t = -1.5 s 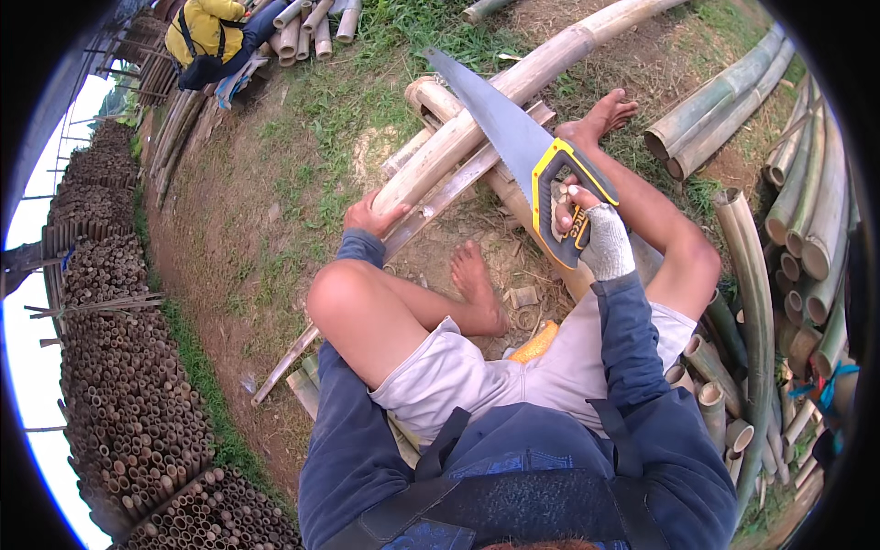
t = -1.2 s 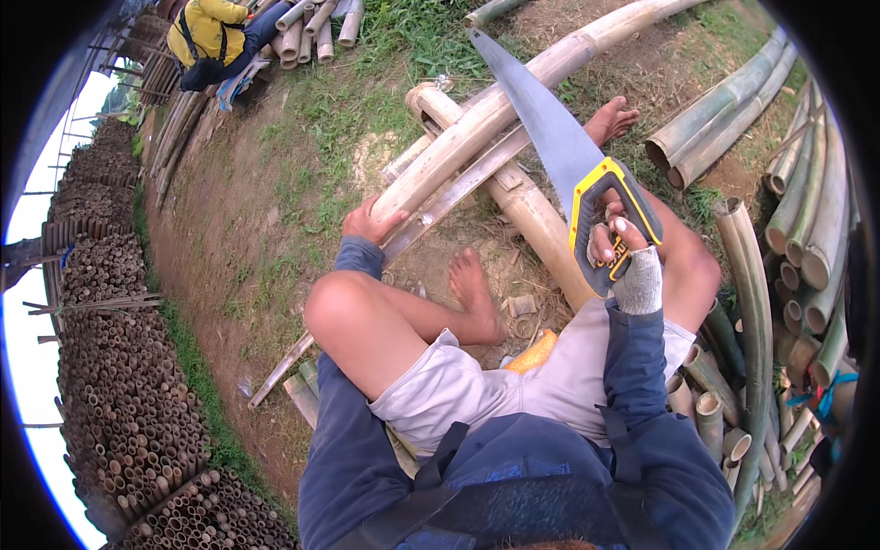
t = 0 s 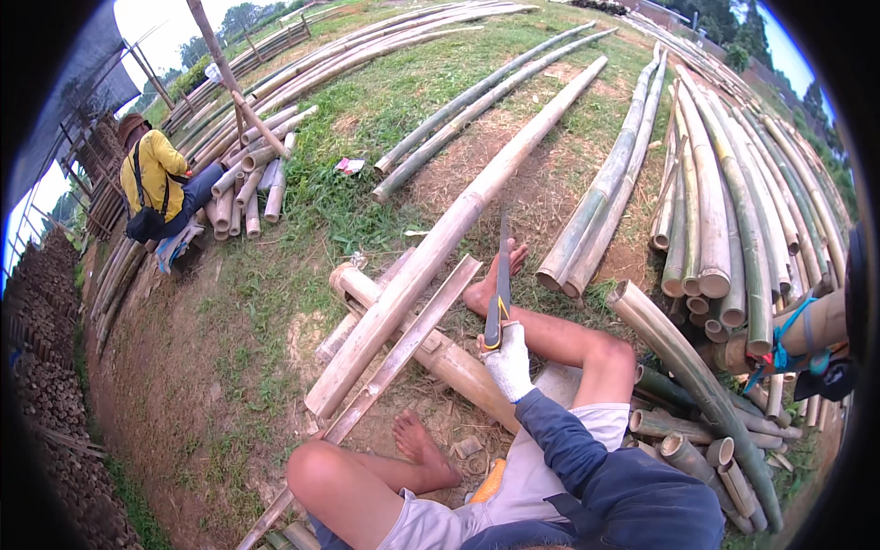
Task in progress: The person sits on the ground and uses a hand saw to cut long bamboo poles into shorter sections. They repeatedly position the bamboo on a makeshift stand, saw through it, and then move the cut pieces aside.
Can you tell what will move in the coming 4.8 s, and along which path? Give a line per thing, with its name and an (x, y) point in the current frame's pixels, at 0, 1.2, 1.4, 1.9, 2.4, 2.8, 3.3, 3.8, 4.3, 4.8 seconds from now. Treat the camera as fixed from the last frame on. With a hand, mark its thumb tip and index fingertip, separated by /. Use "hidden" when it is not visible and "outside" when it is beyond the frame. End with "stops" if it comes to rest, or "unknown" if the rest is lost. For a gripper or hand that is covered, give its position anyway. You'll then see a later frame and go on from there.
hand saw with yellow and black handle: (500, 289) (479, 294) stops
long thick pale bamboo pole: (461, 217) (461, 217) (461, 217) (461, 217) (464, 215) (460, 229) (411, 293) (391, 310) stops
thin split bamboo measuring strip: (378, 382) (356, 410) (386, 373) (363, 375) (412, 346) (431, 349) (386, 370) (353, 383) (296, 430) (254, 467)
left hand: (343, 418)/(317, 402) (394, 383)/(368, 348) (348, 460)/(309, 435) (361, 433)/(334, 432) (380, 356)/(341, 325) (379, 376)/(352, 339) (270, 510)/(243, 485) (324, 490)/(287, 463) (284, 496)/(261, 489) (266, 483)/(242, 471)
right hand: (481, 337)/(499, 322) (399, 369)/(391, 372) (459, 297)/(454, 301) (466, 289)/(452, 281) (479, 287)/(475, 267) (479, 302)/(476, 287) (442, 312)/(443, 308) (387, 342)/(395, 335) (407, 320)/(399, 316) (331, 358)/(328, 350)

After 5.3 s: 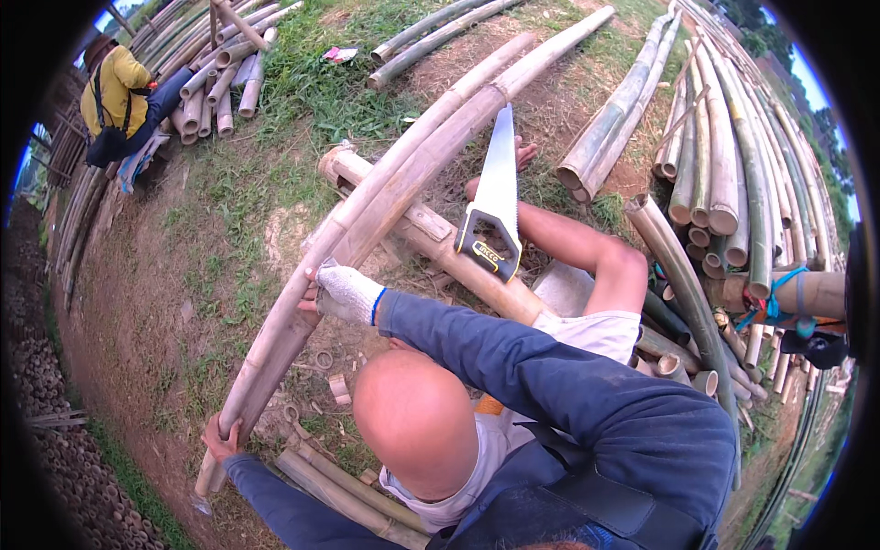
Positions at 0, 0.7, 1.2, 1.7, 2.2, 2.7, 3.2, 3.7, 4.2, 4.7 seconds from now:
long thick pale bamboo pole: (392, 206) (400, 201) (440, 148) (440, 148) (440, 148) (316, 307) (350, 250) stops
thin split bamboo measuring strip: (337, 231) (339, 247) (356, 232) (347, 243) (335, 260) (251, 396) (244, 405) (249, 387) (240, 390) (241, 389)
left hand: (236, 425)/(216, 413) (248, 416)/(226, 407) (277, 378)/(248, 364) (361, 278)/(332, 233) (274, 407)/(245, 374) (237, 441)/(224, 425) (238, 444)/(223, 422) (279, 366)/(252, 347) (271, 362)/(244, 351) (273, 358)/(248, 348)
right hand: (304, 271)/(303, 264) (337, 267)/(337, 272) (365, 230)/(356, 212) (376, 231)/(362, 213) (396, 226)/(381, 204) (345, 270)/(315, 267) (352, 253)/(313, 255) (346, 239)/(315, 238) (333, 246)/(301, 242) (363, 230)/(331, 217)

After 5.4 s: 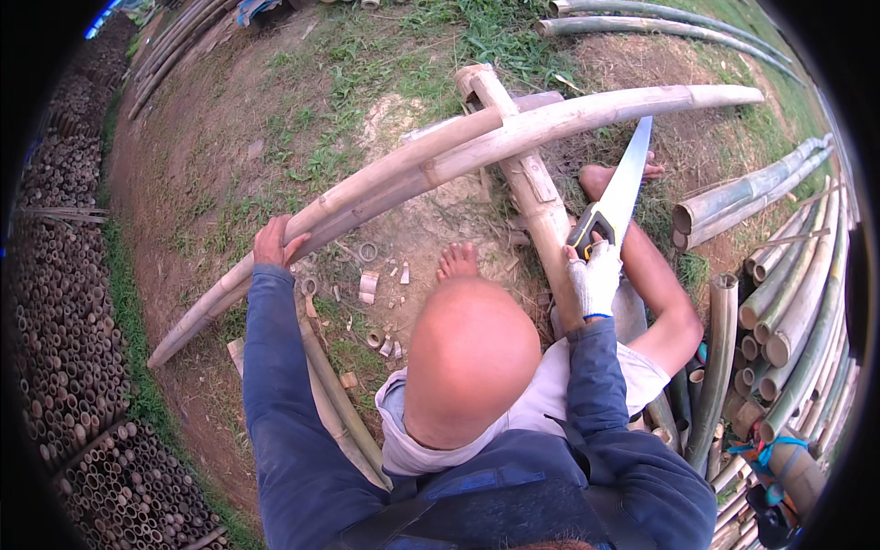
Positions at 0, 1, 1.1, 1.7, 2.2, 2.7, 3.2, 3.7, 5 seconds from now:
hand saw with yellow and black handle: (617, 199) (542, 163) (537, 164) (535, 173) (529, 165) (535, 175) (538, 162) (534, 172) (491, 213)
thin split bamboo measuring strip: (309, 220) (321, 208) (319, 207) (320, 210) (315, 212) (315, 212) (343, 255) (297, 278) (297, 278)
left hand: (307, 235)/(288, 217) (304, 237)/(286, 218) (304, 237)/(285, 217) (302, 238)/(285, 218) (304, 238)/(286, 219) (303, 237)/(286, 218) (316, 289)/(305, 258) (443, 201)/(432, 153) (458, 181)/(452, 141)
right hand: (567, 250)/(595, 232) (556, 255)/(569, 233) (549, 254)/(565, 227) (546, 260)/(559, 237) (547, 260)/(557, 236) (541, 261)/(555, 240) (552, 244)/(563, 220) (548, 255)/(562, 238) (509, 290)/(524, 266)

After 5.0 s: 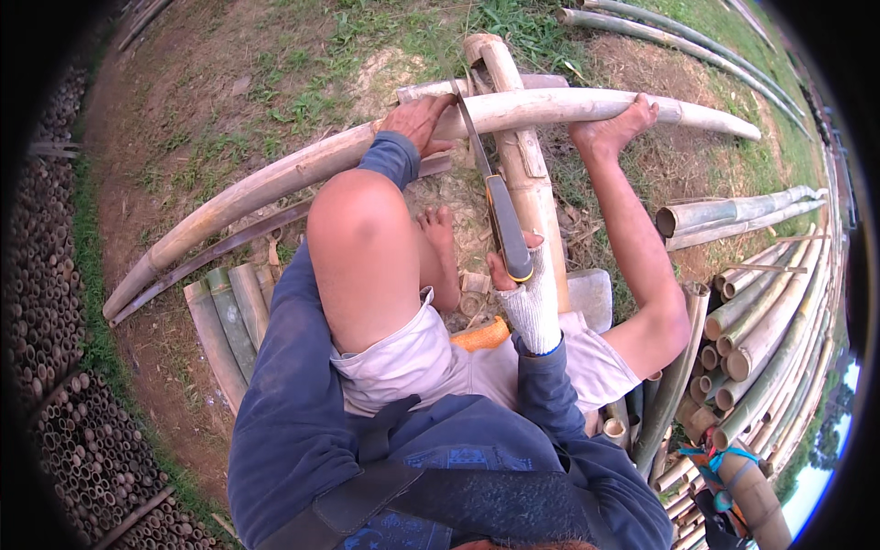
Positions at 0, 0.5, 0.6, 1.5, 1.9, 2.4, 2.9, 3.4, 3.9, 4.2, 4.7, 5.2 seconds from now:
hand saw with yellow and black handle: (487, 176) (496, 174) (498, 206) (474, 147) (512, 282) (510, 256) (496, 218) (482, 158) (477, 98) (529, 230) (517, 270) (498, 235)
long thick pale bamboo pole: (433, 121) (447, 119) (448, 116) (485, 112) (488, 110) (451, 117) (446, 119) (447, 120) (376, 140) (380, 136) (432, 124) (444, 118)
left hand: (448, 143)/(450, 101) (444, 144)/(450, 103) (444, 146)/(449, 105) (438, 147)/(433, 102) (434, 147)/(432, 104) (439, 145)/(434, 102) (439, 147)/(435, 103) (440, 145)/(436, 103) (448, 148)/(442, 107) (449, 147)/(443, 106) (442, 143)/(437, 100) (438, 146)/(434, 101)
right hand: (489, 257)/(507, 236) (502, 262)/(527, 223) (502, 287)/(526, 247) (480, 221)/(498, 177) (515, 339)/(530, 299) (521, 350)/(538, 316) (502, 303)/(521, 266) (494, 246)/(507, 213) (567, 100)/(558, 97) (631, 91)/(603, 76) (525, 314)/(537, 287) (506, 313)/(523, 274)

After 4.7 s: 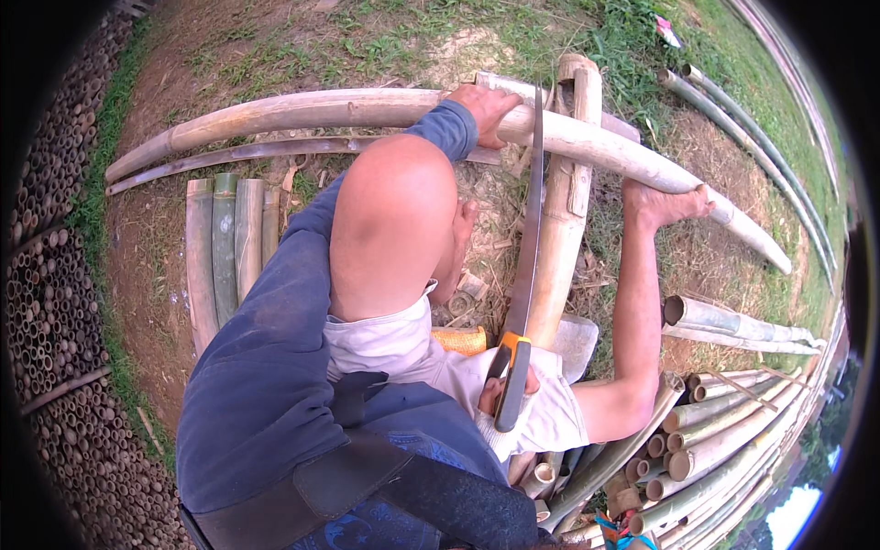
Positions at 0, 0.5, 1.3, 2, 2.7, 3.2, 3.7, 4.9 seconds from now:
hand saw with yellow and black handle: (523, 296) (519, 254) (527, 261) (538, 141) (537, 149) (540, 132) (532, 201) (529, 211)
right hand: (512, 340)/(535, 320) (494, 331)/(527, 302) (505, 344)/(537, 323) (513, 215)/(541, 188) (514, 229)/(538, 207) (523, 197)/(546, 180) (515, 277)/(541, 250) (508, 287)/(535, 258)

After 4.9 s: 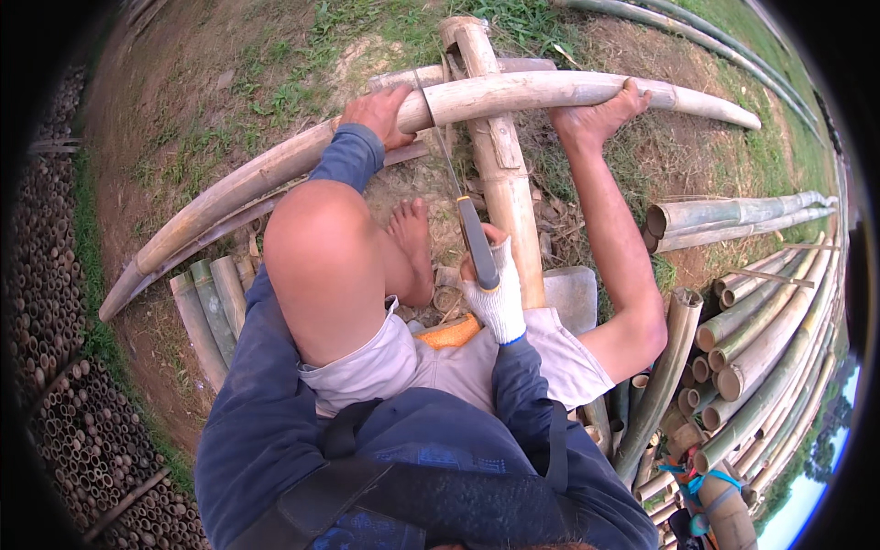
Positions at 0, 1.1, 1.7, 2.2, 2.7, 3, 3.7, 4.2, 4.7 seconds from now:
hand saw with yellow and black handle: (457, 186) (473, 244) (473, 247) (477, 263) (467, 227) (451, 162) (404, 167) (274, 193) (274, 193)
long thick pale bamboo pole: (415, 110) (415, 111) (415, 110) (415, 109) (412, 108) (413, 112) (257, 217) (232, 219) (217, 231)
left hand: (410, 136)/(409, 89) (410, 136)/(409, 89) (412, 137)/(411, 88) (410, 138)/(408, 90) (407, 134)/(406, 86) (410, 138)/(409, 92) (417, 192)/(420, 138) (275, 161)/(235, 162) (172, 237)/(193, 216)
right hand: (467, 267)/(481, 229) (481, 325)/(496, 289) (479, 325)/(492, 292) (477, 343)/(494, 307) (466, 312)/(479, 279) (455, 238)/(469, 206) (439, 236)/(460, 199) (625, 75)/(623, 76) (616, 77)/(625, 78)

